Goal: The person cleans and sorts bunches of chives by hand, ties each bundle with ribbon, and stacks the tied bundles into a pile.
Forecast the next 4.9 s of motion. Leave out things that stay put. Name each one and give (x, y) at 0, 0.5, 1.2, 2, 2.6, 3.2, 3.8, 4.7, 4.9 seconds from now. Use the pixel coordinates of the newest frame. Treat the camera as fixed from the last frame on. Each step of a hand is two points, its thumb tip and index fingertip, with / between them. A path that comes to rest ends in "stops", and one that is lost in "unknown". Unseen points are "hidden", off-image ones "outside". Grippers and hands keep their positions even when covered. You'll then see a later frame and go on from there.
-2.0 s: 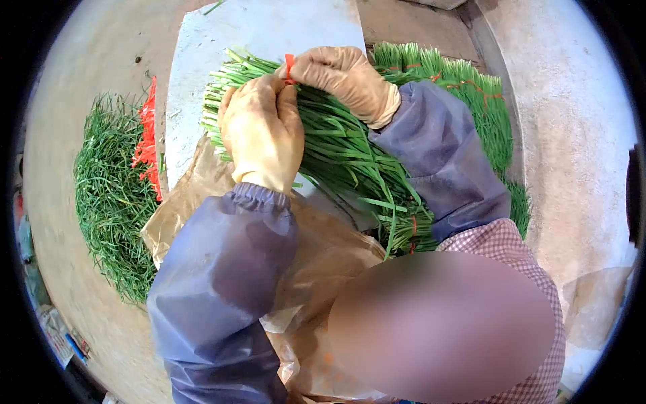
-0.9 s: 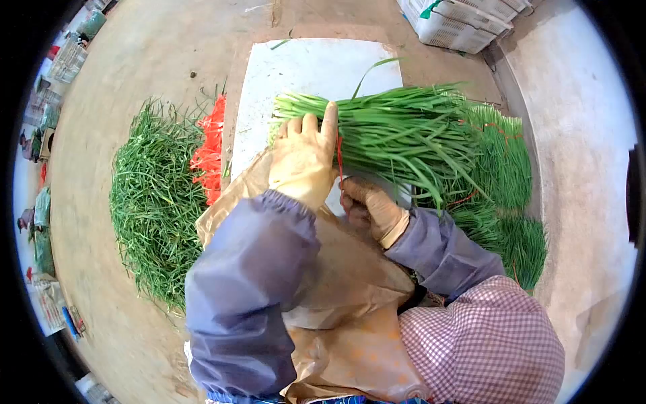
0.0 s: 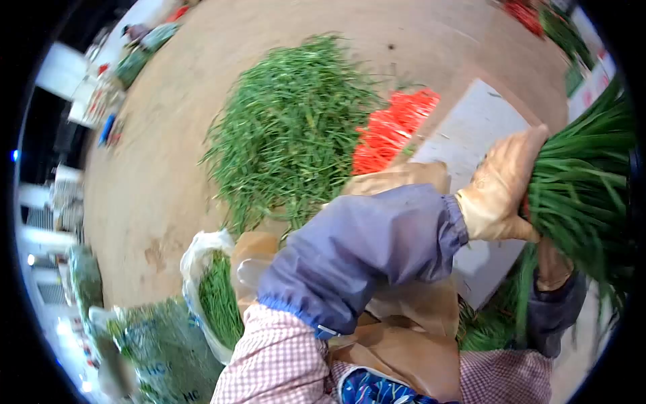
thick bundle of chives: (575, 187) (545, 146) (497, 179) (531, 180) (514, 170) (507, 178) (504, 178) (505, 189) (509, 191)
red ribbon: (526, 207) (503, 191) (474, 173) (492, 187) hidden hidden (461, 219) (430, 217) (446, 203)
left hand: (539, 215)/(535, 134) (478, 197)/(492, 142) (443, 131)/(427, 104) (472, 197)/(496, 139) (460, 188)/(470, 141) (461, 171)/(477, 136) (453, 192)/(478, 139) (454, 198)/(479, 150) (456, 196)/(486, 152)
right hand: (543, 228)/(540, 216) (496, 205)/(496, 204) (460, 205)/(457, 215) (494, 217)/(494, 216) (518, 140)/(503, 156) (517, 223)/(495, 234) (446, 264)/(441, 263) (509, 246)/(504, 242) (471, 213)/(453, 226)

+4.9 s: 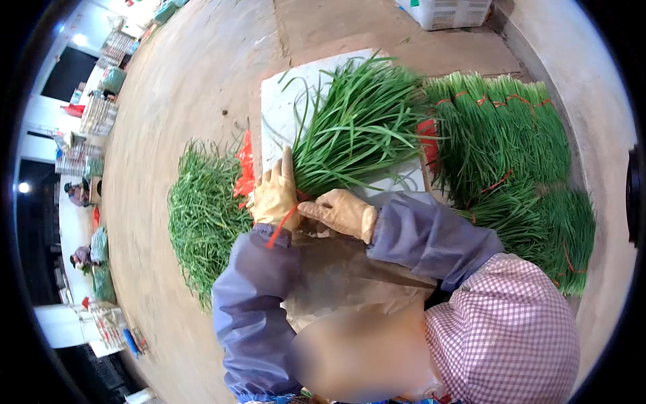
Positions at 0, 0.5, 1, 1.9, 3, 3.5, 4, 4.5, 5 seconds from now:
thick bundle of chives: (338, 139) (322, 144) (318, 144) (313, 158) (321, 150) (333, 121) (555, 150) (479, 200) hidden
red ribbon: (288, 217) (291, 194) (298, 189) (303, 197) (298, 203) (323, 189) (532, 182) hidden hidden
left hand: (305, 195)/(281, 149) (301, 202)/(274, 162) (302, 209)/(271, 167) (304, 203)/(275, 177) (303, 199)/(270, 153) (241, 249)/(211, 224) (262, 283)/(251, 263) (272, 319)/(259, 305) (274, 347)/(255, 334)
right hand: (301, 208)/(312, 222) (301, 209)/(300, 194) (293, 183)/(301, 182) (311, 206)/(315, 204) (315, 247)/(313, 233) (298, 150)/(272, 147) (531, 131)/(531, 131) (479, 201)/(466, 179) (268, 191)/(271, 186)

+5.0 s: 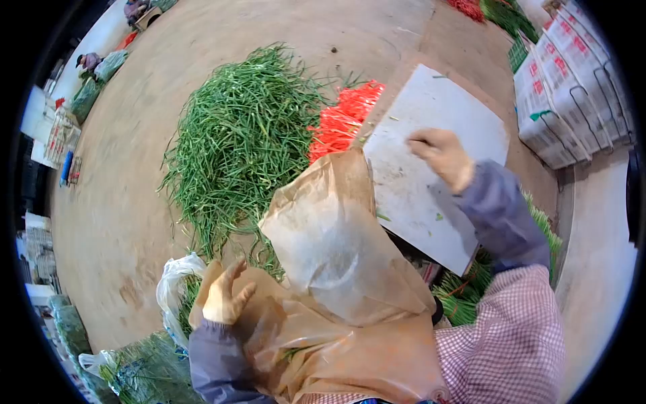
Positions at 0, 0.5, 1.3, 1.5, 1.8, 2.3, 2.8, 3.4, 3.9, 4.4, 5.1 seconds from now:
red ribbon: hidden (328, 114) hidden hidden hidden hidden hidden hidden hidden (428, 148) (428, 148)
handful of loose chives: hidden hidden (225, 302) (225, 302) (225, 302) (225, 302) (231, 297) (222, 301) (230, 291) (206, 262) (203, 309)
left hand: (254, 289)/(239, 260) (230, 316)/(216, 283) (235, 323)/(234, 314) (204, 316)/(199, 314) (191, 296)/(181, 296) (203, 289)/(191, 289) (208, 289)/(191, 287) (194, 296)/(184, 295) (238, 307)/(224, 299) (206, 300)/(214, 296) (160, 352)/(210, 312)
right hand: (412, 144)/(410, 142) (324, 119)/(328, 115) (227, 155)/(219, 144) (186, 282)/(182, 280) (219, 309)/(217, 306) (209, 294)/(217, 289) (202, 288)/(216, 277) (201, 298)/(201, 294) (207, 303)/(209, 293) (177, 254)/(185, 234) (166, 246)/(157, 235)

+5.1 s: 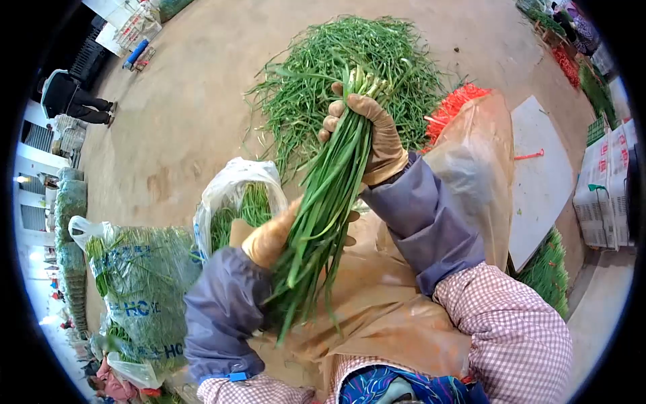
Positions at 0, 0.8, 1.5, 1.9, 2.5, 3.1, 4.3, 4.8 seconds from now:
handful of loose chives: (325, 192) (327, 252) (329, 239) (292, 177) (278, 202) (273, 282) (285, 282) (285, 284)
left hand: (292, 205)/(342, 195) (339, 297)/(360, 260) (352, 276)/(352, 267) (310, 189)/(305, 203) (279, 260)/(267, 239) (273, 341)/(271, 327) (280, 348)/(282, 337) (279, 350)/(288, 340)
right hand: (357, 96)/(335, 87) (320, 142)/(317, 149) (340, 142)/(334, 152) (359, 154)/(325, 166) (318, 141)/(293, 147) (335, 116)/(329, 122) (328, 144)/(331, 143) (309, 157)/(311, 151)

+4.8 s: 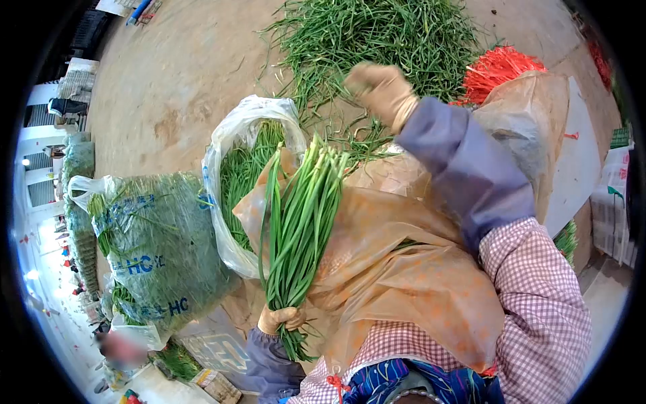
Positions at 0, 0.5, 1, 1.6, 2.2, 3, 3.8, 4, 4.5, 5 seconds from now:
handful of loose chives: (301, 232) (303, 233) (302, 236) (290, 232) (305, 202) (312, 208) stops
single chive leaf: hidden hidden hidden hidden hidden (384, 232) (365, 183) (384, 106) hidden hidden
left hand: (292, 311)/(302, 298) (296, 310)/(312, 292) (300, 311)/(310, 293) (278, 308)/(277, 280) (266, 281)/(252, 234) (292, 283)/(266, 254) (298, 282)/(265, 263) stops
right hand: (342, 86)/(345, 80) (340, 104)/(337, 98) (333, 171)/(324, 160) (331, 149)/(325, 146) (349, 117)/(319, 133) (372, 193)/(382, 191) (378, 152)/(377, 153) (441, 63)/(445, 51) (388, 141)/(387, 139) (368, 187)/(356, 183)

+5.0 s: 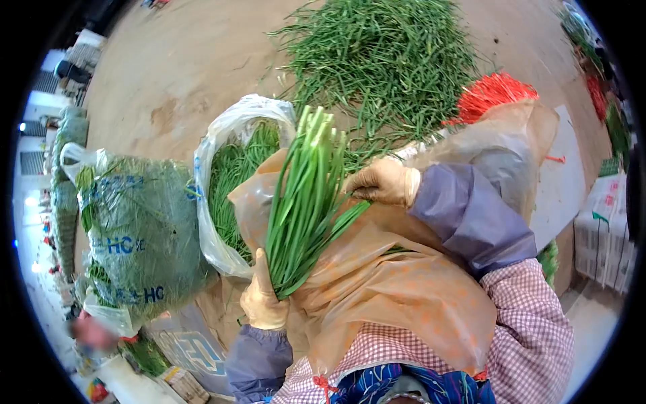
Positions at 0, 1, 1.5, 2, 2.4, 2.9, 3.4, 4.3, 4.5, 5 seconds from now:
handful of loose chives: (303, 207) (303, 212) (325, 224) (346, 246) (376, 247) (357, 245) (355, 251) (401, 155) (420, 148) (438, 148)
left hand: (281, 280)/(255, 249) (281, 287)/(257, 254) (298, 302)/(280, 274) (275, 280)/(231, 198) (394, 247)/(390, 192) (345, 214)/(369, 192) (380, 235)/(364, 198) (350, 207)/(340, 181) (413, 174)/(416, 155) (424, 152)/(429, 134)
right hand: (361, 190)/(350, 185) (421, 103)/(421, 86) (367, 139)/(331, 147) (378, 144)/(340, 173) (429, 124)/(377, 142) (454, 134)/(415, 122) (356, 179)/(349, 178) (484, 66)/(480, 68) (488, 78)/(484, 80) (482, 89)/(476, 90)

